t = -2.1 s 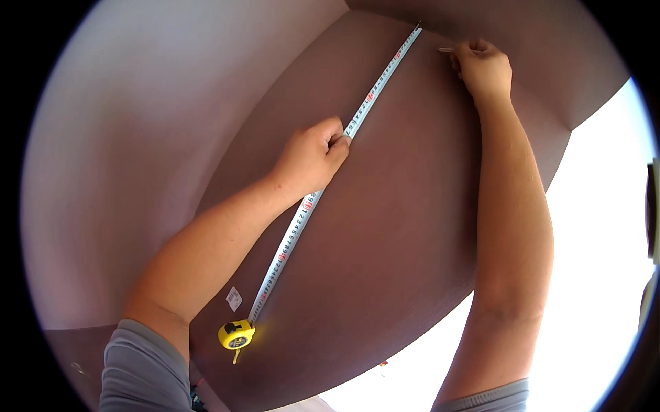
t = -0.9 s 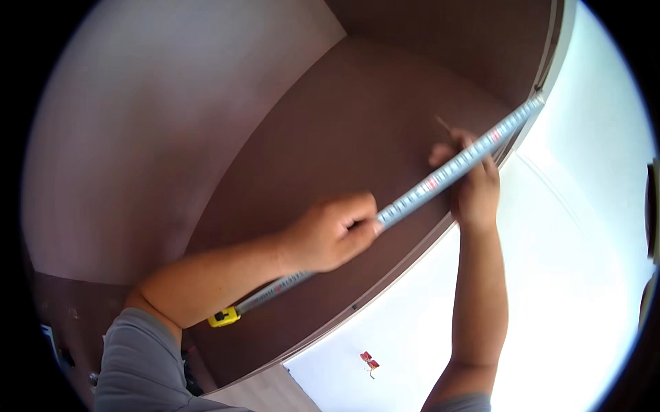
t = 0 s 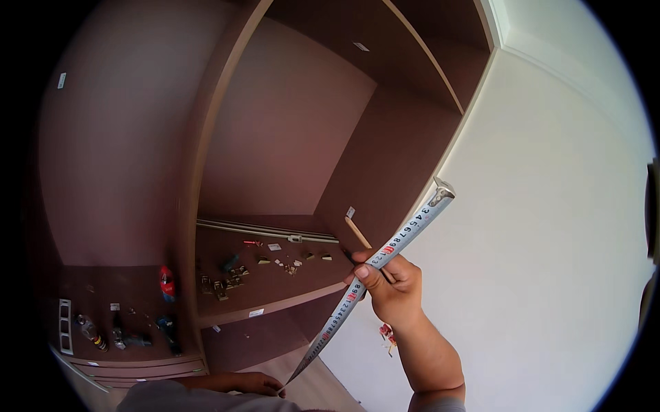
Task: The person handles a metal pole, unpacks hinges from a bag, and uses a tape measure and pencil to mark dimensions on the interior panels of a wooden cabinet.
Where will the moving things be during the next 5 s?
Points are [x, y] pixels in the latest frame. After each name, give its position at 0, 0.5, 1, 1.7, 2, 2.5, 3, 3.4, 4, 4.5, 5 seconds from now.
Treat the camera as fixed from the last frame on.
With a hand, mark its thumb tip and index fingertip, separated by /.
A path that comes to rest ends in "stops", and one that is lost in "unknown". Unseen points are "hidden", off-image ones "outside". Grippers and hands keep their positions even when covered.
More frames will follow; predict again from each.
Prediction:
yellow tape measure: [276, 393] [238, 354] [279, 391] outside [519, 403] hidden outside outside outside outside outside
wooden pencil: [366, 244] [369, 173] [308, 147] [259, 48] [247, 18] [236, 18] [237, 20] [253, 19] [247, 11] [241, 10] [242, 8]
left hand: [276, 395]/[283, 395] [256, 349]/[250, 341] [246, 387]/[236, 385] outside unknown
right hand: [360, 267]/[353, 256] [382, 204]/[368, 175] [318, 146]/[310, 138] [249, 38]/[249, 35] [234, 14]/[241, 7] [227, 12]/[234, 6] [226, 17]/[237, 10] [261, 26]/[257, 12] [254, 12]/[249, 8] [247, 7]/[243, 2] [248, 3]/outside

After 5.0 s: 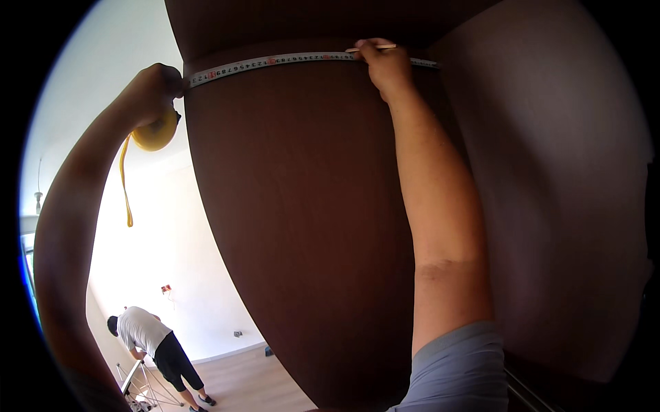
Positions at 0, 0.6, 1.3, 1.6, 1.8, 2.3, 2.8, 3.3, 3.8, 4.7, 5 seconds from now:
yellow tape measure: [155, 130] [154, 134] outside outside outside [405, 410] [407, 407] [409, 406] [413, 405] outside outside
wooden pencil: [371, 48] [372, 42] [408, 35] [407, 25] [406, 31] [441, 31] [437, 30] [438, 30] [437, 29] [579, 194] hidden
left hand: [182, 81]/[175, 95] [175, 90]/[180, 99] [311, 404]/outside [426, 357]/[440, 369] [423, 360]/[439, 372] [417, 348]/[433, 360] [419, 348]/[436, 360] [420, 347]/[437, 359] [424, 348]/[441, 359] outside outside
right hand: [360, 42]/[356, 48] [359, 37]/[358, 42] [396, 22]/[391, 25] [390, 18]/[385, 22] [391, 25]/[386, 27] [429, 23]/[424, 23] [427, 27]/[423, 29] [424, 24]/[421, 27] [425, 25]/[422, 28] [573, 186]/[557, 163] unknown

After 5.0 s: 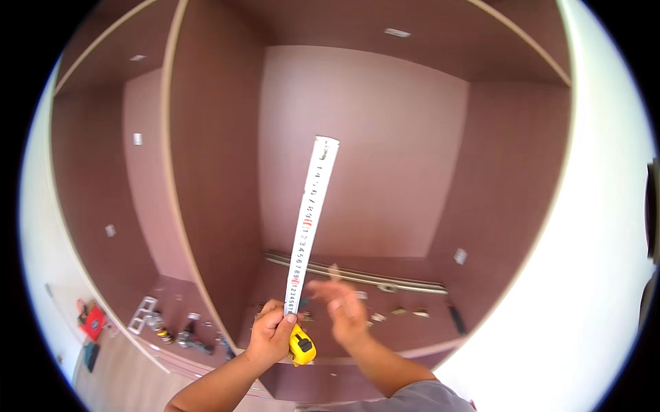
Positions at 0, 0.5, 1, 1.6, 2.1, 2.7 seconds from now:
yellow tape measure: [301, 347] [516, 390] hidden hidden [547, 357] [487, 268]
wooden pencil: [335, 280] [532, 367] hidden hidden [609, 300] [485, 191]
left hand: [291, 315]/[297, 319] [463, 271]/[473, 272] [502, 121]/[488, 121] [547, 162]/[535, 144] [533, 205]/[526, 167] [505, 226]/[512, 186]
right hand: [333, 302]/[325, 285] [501, 392]/[516, 376] unknown

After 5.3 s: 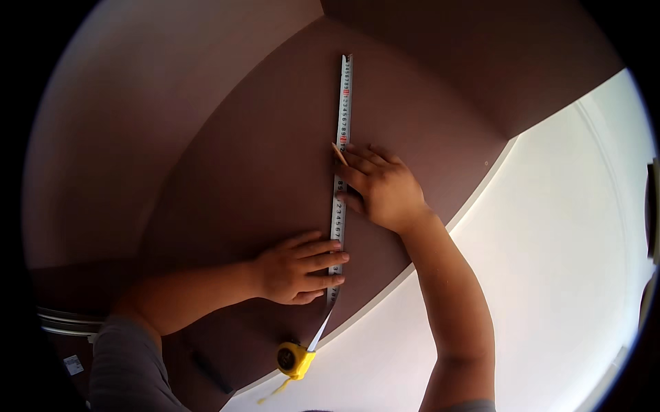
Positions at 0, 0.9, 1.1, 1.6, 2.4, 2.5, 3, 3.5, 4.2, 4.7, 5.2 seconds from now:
yellow tape measure: [294, 359] [217, 318] [218, 313] [224, 304] [221, 302] [217, 301] [215, 302] [213, 301] [214, 300] [215, 301] [220, 306]
wooden pencil: [341, 157] [387, 174] [379, 179] [379, 181] [388, 180] [415, 160] [411, 75] [408, 73] [409, 76] [405, 75] [373, 147]
left hand: [318, 292]/[339, 281] [299, 172]/[287, 177] [303, 161]/[291, 166] [311, 152]/[300, 157] [310, 150]/[300, 157] [309, 150]/[299, 156] [314, 153]/[302, 159] [313, 151]/[302, 157] [311, 152]/[301, 158] [313, 152]/[300, 158] [308, 154]/[296, 163]
right hand: [344, 193]/[342, 169] [372, 181]/[380, 164] [368, 184]/[371, 169] [371, 184]/[370, 171] [379, 175]/[376, 165] [401, 146]/[399, 137] [414, 74]/[409, 77] [409, 72]/[406, 73] [417, 76]/[410, 81] [415, 76]/[409, 78] [382, 155]/[373, 152]

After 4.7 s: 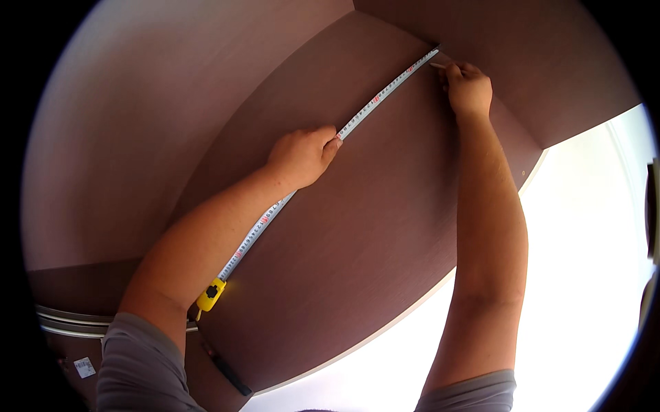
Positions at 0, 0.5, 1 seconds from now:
yellow tape measure: [211, 294] [215, 299] [249, 277]
wooden pencil: [443, 67] [407, 139] [262, 261]
left hand: [340, 141]/[325, 147] [334, 142]/[319, 151] [379, 128]/[366, 138]
right hand: [454, 69]/[447, 72] [417, 149]/[406, 146] [261, 301]/[252, 264]

